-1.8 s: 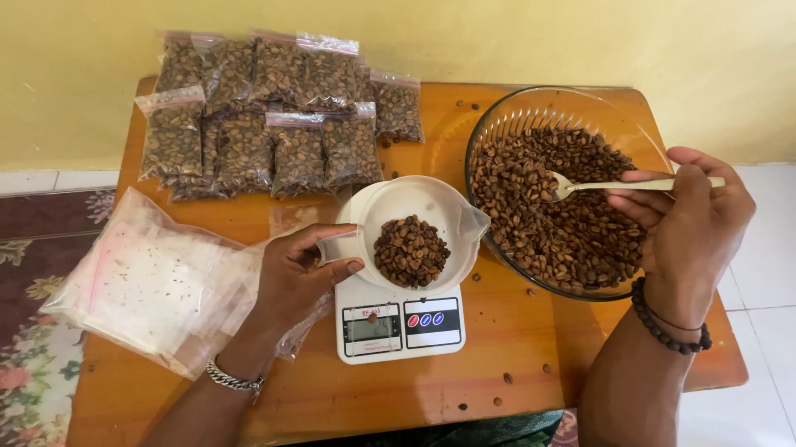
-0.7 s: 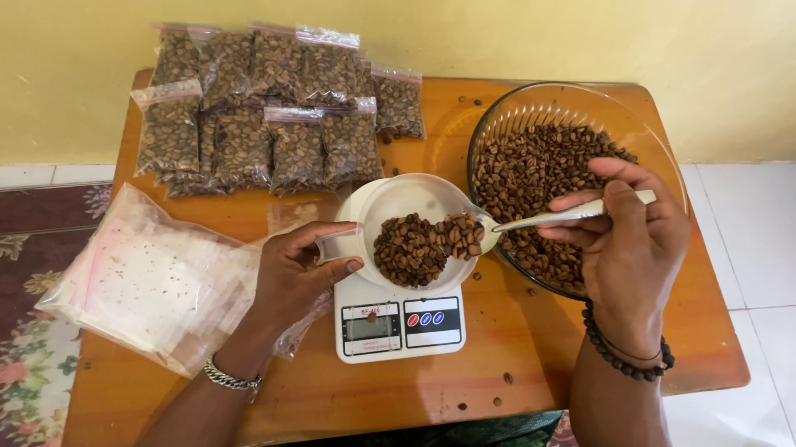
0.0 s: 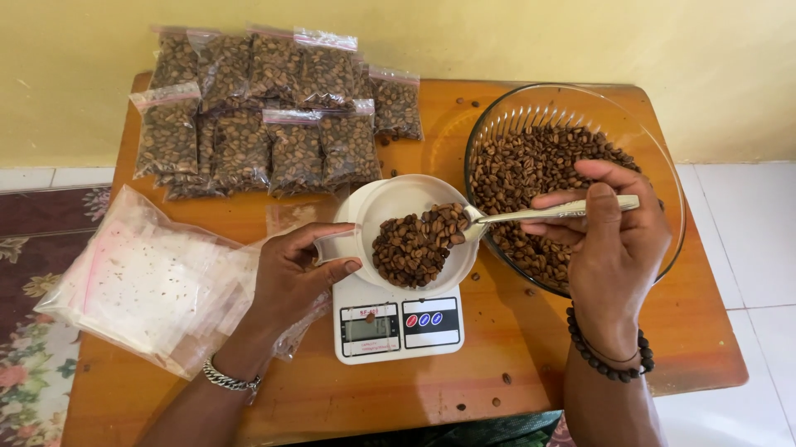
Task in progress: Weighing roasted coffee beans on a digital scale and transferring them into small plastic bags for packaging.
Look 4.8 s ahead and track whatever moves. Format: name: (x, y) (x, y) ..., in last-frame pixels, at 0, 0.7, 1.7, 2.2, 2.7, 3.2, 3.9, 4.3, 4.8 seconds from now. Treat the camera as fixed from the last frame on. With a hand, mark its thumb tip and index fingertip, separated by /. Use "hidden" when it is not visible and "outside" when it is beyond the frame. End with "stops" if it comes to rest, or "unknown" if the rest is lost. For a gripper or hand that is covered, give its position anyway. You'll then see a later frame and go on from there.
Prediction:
metal spoon: (535, 214) (531, 214) (566, 195) (565, 194) (564, 194) (583, 193) stops
small clear zip bag: (289, 308) (289, 308) (289, 308) (289, 308) (286, 270) (279, 297) (432, 301) (444, 310) (433, 311)
left hand: (358, 263)/(354, 232) (357, 264)/(355, 231) (356, 265)/(349, 215) (232, 241)/(215, 198) (312, 334)/(305, 300) (234, 305)/(236, 282) (399, 276)/(390, 291) (421, 281)/(387, 320) (451, 277)/(477, 208)
right hand: (602, 183)/(579, 171) (605, 184)/(581, 172) (600, 171)/(584, 171) (601, 171)/(585, 171) (594, 172)/(586, 169) (631, 165)/(653, 150) (659, 251)/(639, 239) (431, 318)/(429, 288) (462, 290)/(463, 259)

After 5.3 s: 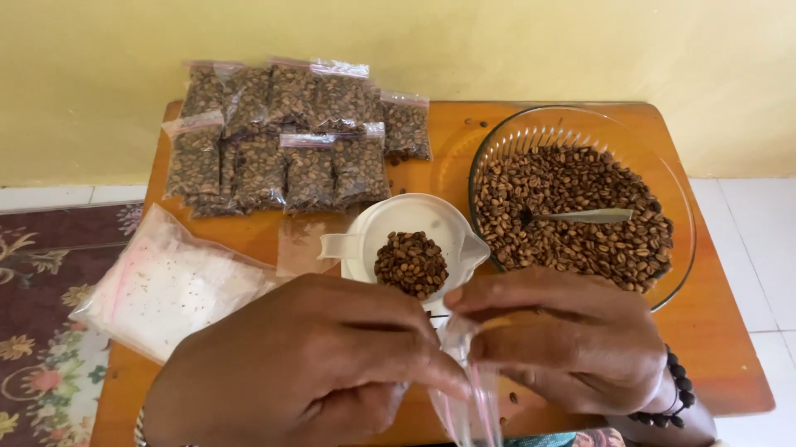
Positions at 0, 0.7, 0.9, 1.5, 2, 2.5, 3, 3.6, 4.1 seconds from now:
translucent plastic measuring cup: (412, 247) (412, 247) (412, 247) (390, 243) (409, 253) (518, 217) (532, 209) stops
small clear zip bag: (466, 385) (483, 399) (452, 384) (445, 343) (446, 367) (446, 341) (469, 332) (464, 363) (472, 349)
left hand: (416, 372)/(473, 387) (413, 392)/(430, 382) (370, 337)/(388, 333) (371, 315)/(389, 307) (365, 331)/(384, 325) (390, 313)/(402, 305) (410, 316)/(417, 311) (401, 306)/(417, 313) (395, 316)/(418, 321)
right hand: (500, 367)/(479, 348) (471, 356)/(468, 353) (434, 261)/(437, 219) (403, 246)/(390, 202) (442, 244)/(446, 239) (588, 184)/(613, 194) (605, 187)/(638, 197) (604, 206)/(620, 214) (622, 222)/(627, 262)

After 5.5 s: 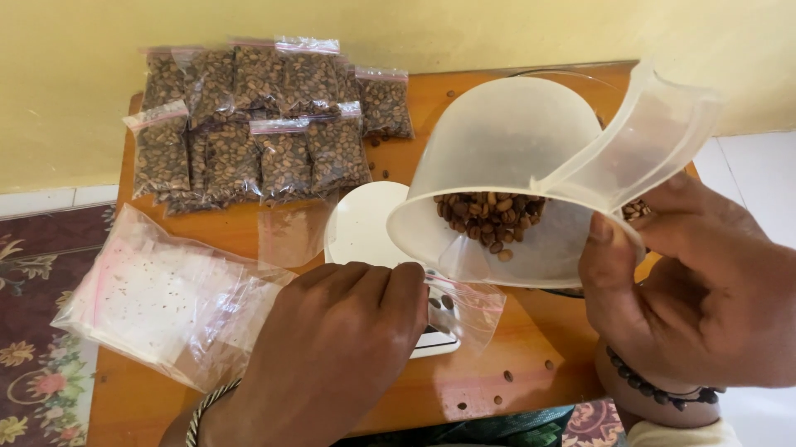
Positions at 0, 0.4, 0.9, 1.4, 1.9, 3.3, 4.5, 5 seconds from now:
translucent plastic measuring cup: (510, 186) (507, 188) (516, 189) (547, 178) (571, 107) (477, 167) (485, 173) (487, 173)
small clear zip bag: (458, 315) (458, 315) (465, 319) (470, 300) (430, 254) (454, 289) stops
left hand: (397, 290)/(391, 317) (408, 290)/(393, 318) (403, 289)/(397, 317) (418, 282)/(401, 309) (355, 264)/(370, 282) (381, 293)/(397, 296) (386, 294)/(396, 302) (384, 295)/(394, 303)
right hand: (602, 225)/(639, 264) (595, 232)/(614, 259) (610, 212)/(635, 260) (647, 150)/(669, 156) (663, 75)/(691, 92) (563, 186)/(575, 188) (574, 216)/(578, 204) (594, 211)/(584, 178)

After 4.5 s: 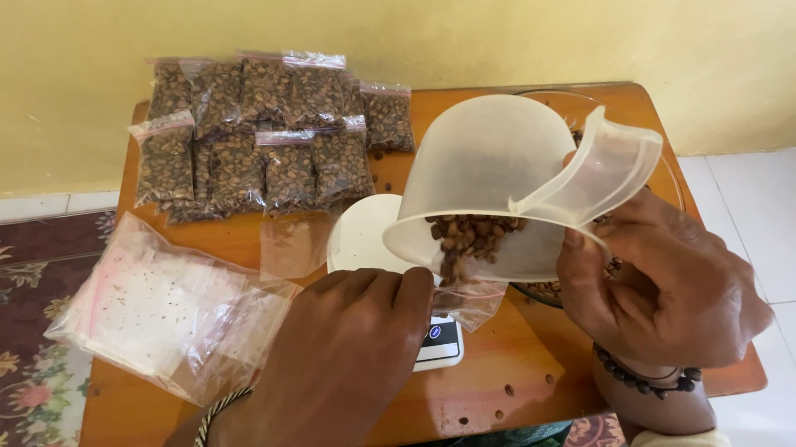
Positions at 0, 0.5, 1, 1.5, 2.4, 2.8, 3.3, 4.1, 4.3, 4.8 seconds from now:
translucent plastic measuring cup: (491, 190) (495, 193) (500, 194) (497, 195) (499, 194) (501, 195) (502, 194) (521, 191) stops
left hand: (392, 308)/(403, 316) (390, 310)/(401, 318) (400, 307)/(405, 317) (389, 306)/(403, 319) (395, 304)/(406, 316) (394, 310)/(408, 317) (398, 301)/(415, 304) (394, 299)/(408, 315) (404, 298)/(410, 317) (404, 298)/(416, 306)
right hand: (579, 234)/(581, 222) (601, 230)/(589, 198) (587, 220)/(602, 246) (604, 235)/(589, 214) (602, 253)/(607, 237) (606, 247)/(595, 227) (608, 243)/(612, 227) (616, 240)/(616, 214) (640, 250)/(622, 227) (639, 258)/(640, 242)

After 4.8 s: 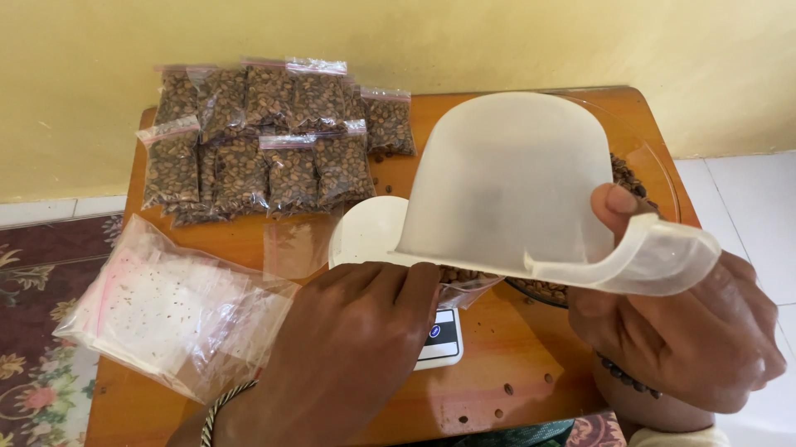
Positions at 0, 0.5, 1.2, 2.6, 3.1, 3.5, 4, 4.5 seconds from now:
translucent plastic measuring cup: (510, 186) (509, 228) (584, 172) (395, 251) stops
small clear zip bag: (463, 289) (449, 287) (427, 282) (400, 274) (440, 283) (441, 285) (437, 335) (444, 316)
left hand: (402, 294)/(414, 301) (395, 314)/(416, 314) (383, 284)/(370, 304) (347, 273)/(339, 297) (407, 287)/(397, 299) (412, 299)/(391, 287) (450, 306)/(438, 294) (435, 292)/(434, 298)
right hand: (628, 252)/(629, 237) (598, 267)/(621, 299) (720, 195)/(709, 173) (474, 200)/(477, 178) (473, 293)/(478, 282) (483, 285)/(484, 271) (497, 305)/(495, 289) (481, 296)/(471, 271)

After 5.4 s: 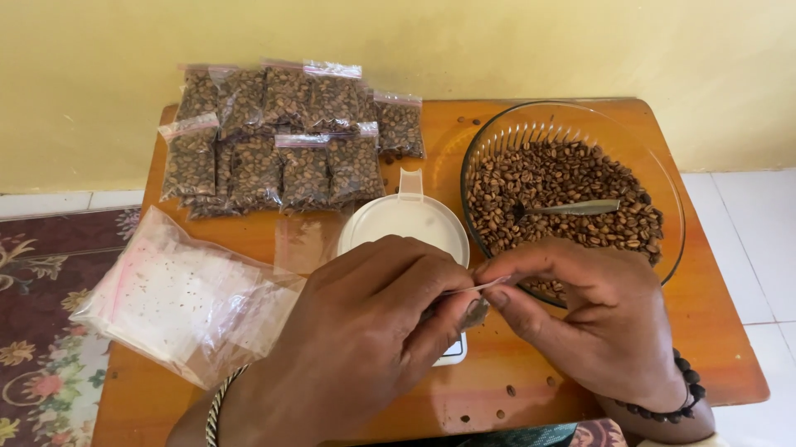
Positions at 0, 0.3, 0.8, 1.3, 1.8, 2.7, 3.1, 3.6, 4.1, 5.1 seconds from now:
small clear zip bag: (465, 309) (470, 310) (477, 339) (486, 336) (482, 367) (490, 358) (480, 345) (480, 328) (480, 340) (498, 341)
left hand: (470, 289)/(457, 297) (477, 296)/(462, 296) (476, 316)/(464, 318) (459, 328)/(468, 309) (484, 337)/(471, 329) (481, 320)/(474, 322) (457, 312)/(450, 310) (451, 296)/(432, 294) (461, 304)/(462, 307) (494, 355)/(492, 280)
right hand: (492, 289)/(485, 279) (491, 287)/(491, 286) (493, 316)/(491, 305) (527, 311)/(521, 297) (500, 334)/(497, 329) (507, 324)/(505, 319) (507, 317)/(505, 305) (527, 292)/(517, 286) (506, 311)/(507, 300) (514, 313)/(524, 304)

